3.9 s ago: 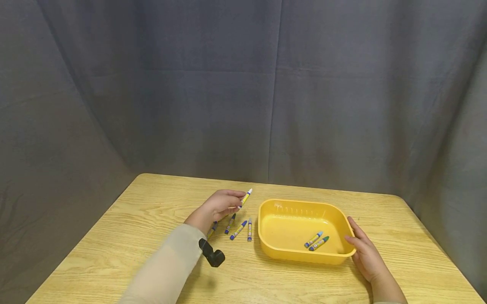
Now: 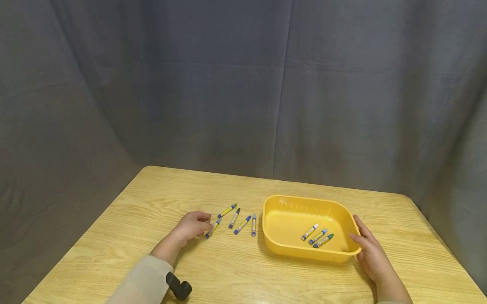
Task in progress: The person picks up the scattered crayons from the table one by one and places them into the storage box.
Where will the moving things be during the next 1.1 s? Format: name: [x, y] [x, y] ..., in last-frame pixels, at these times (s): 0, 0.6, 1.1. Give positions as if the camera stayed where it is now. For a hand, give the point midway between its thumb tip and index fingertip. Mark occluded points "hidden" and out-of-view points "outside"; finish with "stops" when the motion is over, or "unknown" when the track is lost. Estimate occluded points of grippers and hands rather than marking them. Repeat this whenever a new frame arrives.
gray crayon: [214, 228] [215, 226] [222, 218]
left hand: [215, 218] [217, 224] [227, 213]

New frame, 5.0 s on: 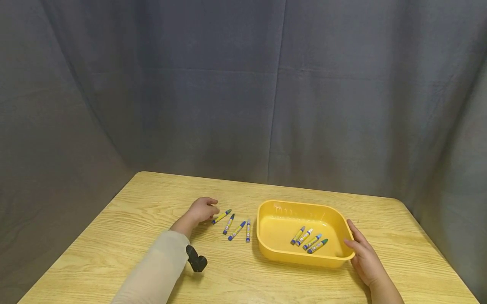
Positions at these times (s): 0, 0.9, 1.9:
dark green crayon: [221, 216] [225, 212] [274, 201]
left hand: [221, 204] [226, 209] [275, 199]

